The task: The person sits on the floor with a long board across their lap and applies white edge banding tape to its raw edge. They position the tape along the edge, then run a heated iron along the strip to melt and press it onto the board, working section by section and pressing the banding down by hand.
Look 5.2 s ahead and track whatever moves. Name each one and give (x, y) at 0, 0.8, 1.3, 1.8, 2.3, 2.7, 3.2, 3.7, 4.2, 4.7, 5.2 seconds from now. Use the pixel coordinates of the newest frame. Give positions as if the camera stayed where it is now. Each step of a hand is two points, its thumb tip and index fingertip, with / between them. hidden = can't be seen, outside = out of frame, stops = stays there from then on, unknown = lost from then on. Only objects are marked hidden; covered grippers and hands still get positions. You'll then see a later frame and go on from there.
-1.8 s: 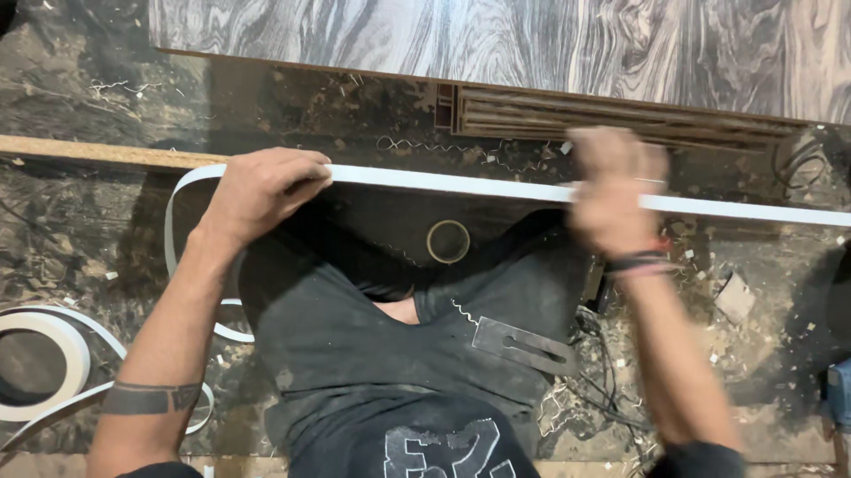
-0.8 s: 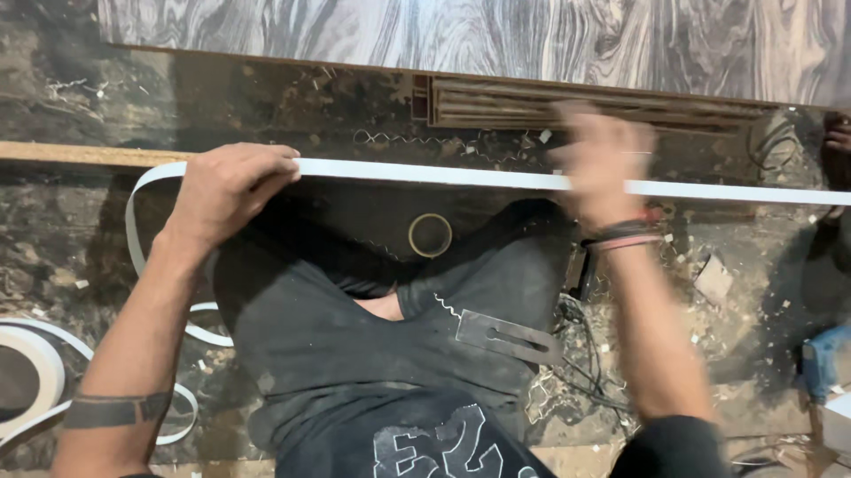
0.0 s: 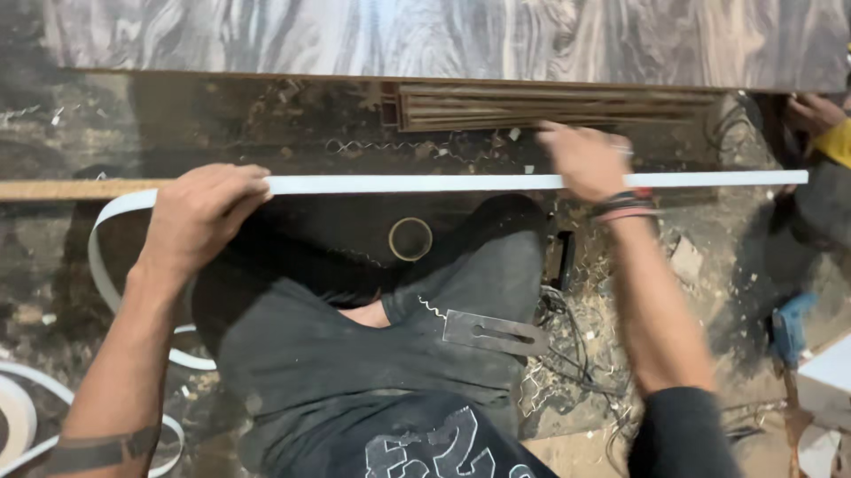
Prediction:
long wooden board: (372, 197) (423, 191) (541, 186) (562, 189) (590, 196) (589, 197) (579, 203) (620, 202) (570, 202) (551, 207) (563, 206)
white edge banding strip: (386, 183) (344, 176) (445, 173) (466, 173) (535, 180) (534, 183) (530, 187) (448, 192) (523, 189) (484, 195) (365, 194)
metal iron with black handle: (561, 260) (561, 260) (561, 260) (561, 260) (554, 257) (566, 277) (648, 192) (501, 186) (635, 179) (557, 187) (428, 190)
left hand: (264, 197)/(258, 187) (272, 195)/(273, 164) (277, 191)/(279, 178) (337, 192)/(342, 156) (451, 192)/(451, 179) (451, 195)/(447, 177) (452, 198)/(448, 181) (434, 203)/(429, 188) (432, 201)/(424, 189) (428, 206)/(421, 191) (334, 206)/(323, 192)
right hand: (553, 140)/(537, 134) (384, 191)/(384, 166) (567, 182)/(578, 155) (537, 179)/(543, 158) (560, 233)/(563, 241) (571, 242)/(572, 252) (659, 131)/(659, 160) (491, 132)/(515, 142) (651, 134)/(652, 133) (568, 143)/(577, 144) (408, 148)/(436, 150)

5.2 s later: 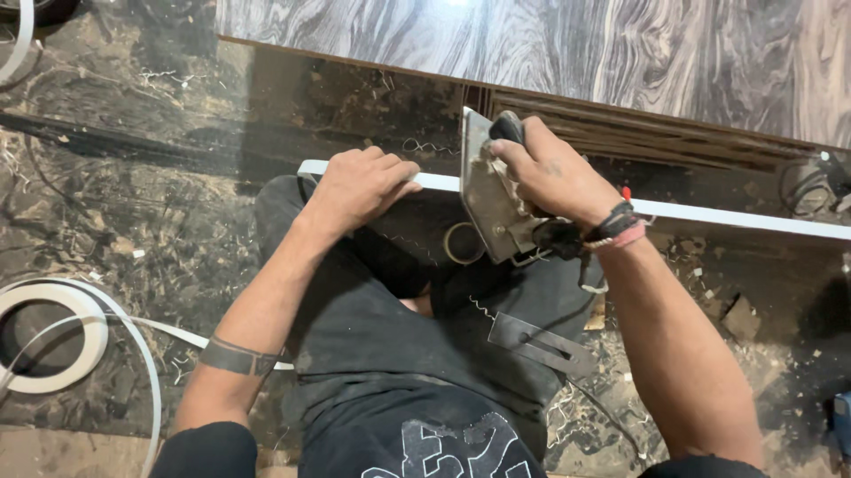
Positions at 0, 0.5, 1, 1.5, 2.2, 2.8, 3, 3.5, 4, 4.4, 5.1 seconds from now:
long wooden board: (638, 223) (624, 217) (636, 222) (667, 225) (583, 213) (614, 217) (597, 214) (624, 219) (616, 218) (634, 227) (634, 227)
white edge banding strip: (445, 183) (542, 193) (516, 191) (461, 185) (525, 191) (423, 170) (467, 179) (431, 179) (500, 188) (598, 210) (517, 145)
metal iron with black handle: (505, 189) (704, 208) (593, 201) (535, 199) (637, 205) (471, 187) (547, 195) (489, 199) (592, 201) (683, 218) (688, 228)
left hand: (415, 189)/(408, 175) (416, 188)/(412, 172) (415, 189)/(413, 172) (397, 187)/(398, 168) (402, 185)/(401, 169) (395, 176)/(392, 161) (394, 177)/(392, 163) (391, 185)/(389, 168) (397, 179)/(389, 166) (648, 174)/(633, 136) (734, 197)/(733, 153)
right hand: (499, 144)/(521, 153) (734, 170)/(732, 180) (592, 155)/(595, 152) (524, 155)/(542, 143) (655, 159)/(657, 169) (478, 132)/(501, 126) (561, 141)/(579, 139) (480, 146)/(506, 138) (602, 147)/(617, 148) (703, 168)/(709, 182) (705, 176)/(700, 187)

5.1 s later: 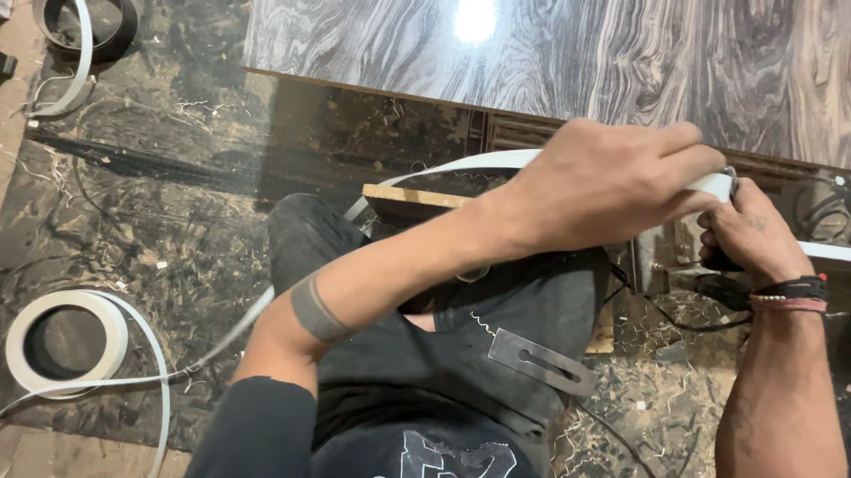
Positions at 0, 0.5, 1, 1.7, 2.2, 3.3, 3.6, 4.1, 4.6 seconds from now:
long wooden board: (625, 239) (625, 239) (629, 236) (621, 233) (624, 235) (610, 234) (616, 233) (603, 231) (605, 230)
white edge banding strip: (505, 159) (637, 197) (495, 206) (476, 199) (507, 148) (410, 192) (439, 194) (510, 207) (448, 195)
metal iron with black handle: (681, 242) (676, 233) (597, 220) (563, 213) (690, 234) (465, 202) (508, 203) (660, 225) (529, 206)
left hand: (712, 205)/(709, 163) (626, 207)/(627, 168) (398, 201)/(402, 187) (393, 197)/(398, 181) (649, 222)/(653, 186) (380, 200)/(376, 186) (386, 194)/(385, 176) (440, 179)/(448, 154) (376, 195)/(376, 182)
right hand: (704, 195)/(700, 206) (700, 188)/(699, 204) (613, 180)/(626, 181) (568, 169)/(588, 171) (711, 186)/(714, 200) (457, 155)/(484, 153) (502, 158)/(533, 155) (684, 187)/(692, 200) (536, 162)/(550, 167)

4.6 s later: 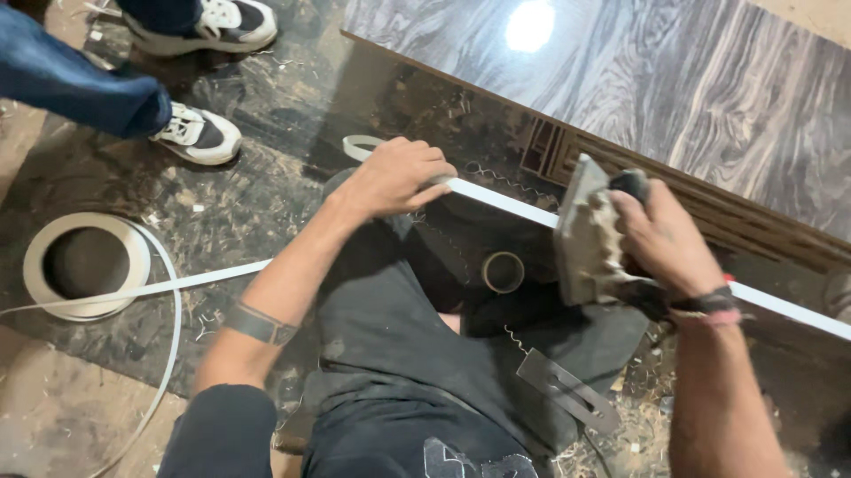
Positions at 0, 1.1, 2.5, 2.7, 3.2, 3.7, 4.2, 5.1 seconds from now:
long wooden board: (652, 272) (665, 272) (665, 275) (671, 278) (685, 288) (646, 272) (688, 290) (689, 300)
white edge banding strip: (519, 207) (645, 258) (668, 265) (578, 232) (618, 249) (640, 257) (629, 253) (716, 293)
metal iron with black handle: (596, 236) (465, 194) (534, 221) (643, 255) (687, 267) (443, 198) (705, 282) (637, 369)
left hand: (446, 191)/(448, 178) (445, 163)/(436, 163) (446, 182)/(452, 163) (451, 196)/(457, 177) (445, 195)/(451, 173) (398, 160)/(423, 142) (444, 177)/(451, 172) (422, 186)/(425, 179)
right hand: (617, 195)/(626, 203) (488, 135)/(511, 148) (542, 169)/(567, 171) (665, 216)/(673, 224) (707, 225)/(719, 223) (429, 144)/(460, 130) (722, 238)/(744, 233) (629, 327)/(632, 328)

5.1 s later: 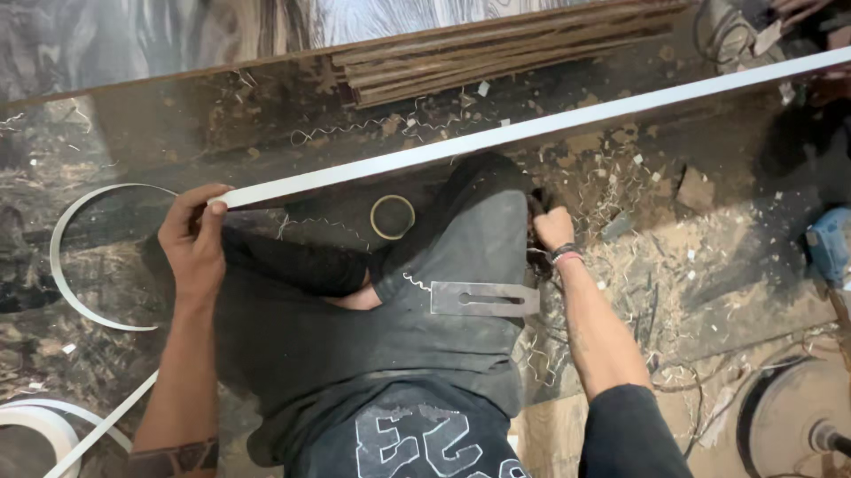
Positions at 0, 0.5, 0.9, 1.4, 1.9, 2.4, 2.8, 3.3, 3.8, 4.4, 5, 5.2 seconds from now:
long wooden board: (558, 135) (531, 135) (504, 142) (498, 141) (503, 136) (510, 138) (514, 136) (486, 141) (532, 122) (288, 169) (229, 177) (246, 187)
white edge banding strip: (558, 121) (515, 125) (486, 132) (474, 135) (479, 129) (491, 128) (491, 128) (468, 132) (513, 111) (301, 160) (259, 165) (267, 177)
metal iron with black handle: (539, 232) (537, 213) stops
flat slotted metal blade: (484, 299) (484, 299) (484, 299) (484, 299) (484, 299) (484, 299) (484, 299) (484, 299) (484, 299) (484, 299) (474, 292) (461, 288)
left hand: (219, 201)/(218, 192) (214, 194)/(236, 184) (215, 191)/(216, 166) (271, 120)/(267, 143) (399, 107)/(375, 106) (205, 109)/(212, 92) (362, 119)/(314, 88) (319, 189)/(293, 123) (289, 187)/(260, 138) outside (452, 309)/(432, 283) (435, 295)/(420, 286)
right hand: (527, 192)/(535, 189) (530, 81)/(529, 58) (161, 198)/(147, 136) (528, 60)/(528, 72) (530, 64)/(545, 92) (242, 148)/(260, 151) (576, 52)/(570, 68) (565, 82)/(557, 58) (313, 187)/(295, 114) (520, 129)/(522, 76) (466, 137)/(460, 102) (484, 141)/(485, 117)

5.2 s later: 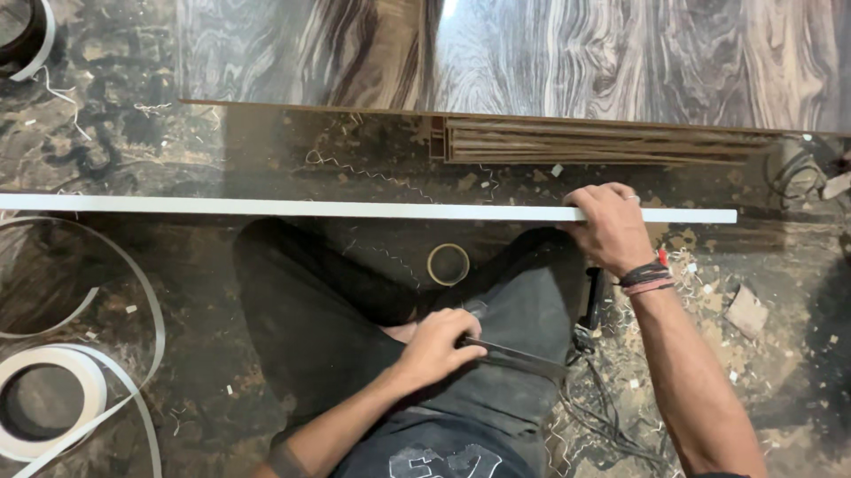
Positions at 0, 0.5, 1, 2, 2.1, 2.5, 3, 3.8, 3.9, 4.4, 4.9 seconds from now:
long wooden board: (346, 214) (347, 210) (352, 212) (364, 219) (368, 222) (374, 226) (449, 226) (335, 225) (335, 225) (372, 223) (373, 224)
white edge banding strip: (366, 210) (367, 205) (365, 205) (377, 215) (382, 216) (356, 217) (457, 220) (348, 219) (348, 219) (384, 219) (385, 219)
flat slotted metal blade: (512, 356) (457, 379) (451, 224) (456, 188) (457, 189) (536, 167) (730, 197) (506, 216) (480, 213) (637, 225) (588, 221)
left hand: (483, 356)/(470, 343) (471, 347)/(478, 345) (432, 246)/(474, 229) (445, 205)/(458, 208) (451, 209)/(459, 210) (556, 212)/(554, 208) (755, 223)/(748, 219) (496, 219)/(505, 198) (445, 210)/(440, 161) (335, 230)/(327, 207) (337, 228)/(329, 208)
right hand: (562, 224)/(569, 204) (560, 231)/(567, 212) (652, 237)/(671, 218) (725, 206)/(721, 206) (727, 205)/(722, 205) (735, 212)/(718, 208) (764, 241)/(741, 207) (488, 222)/(498, 179) (487, 211)/(487, 179) (654, 231)/(617, 216) (608, 227)/(578, 216)

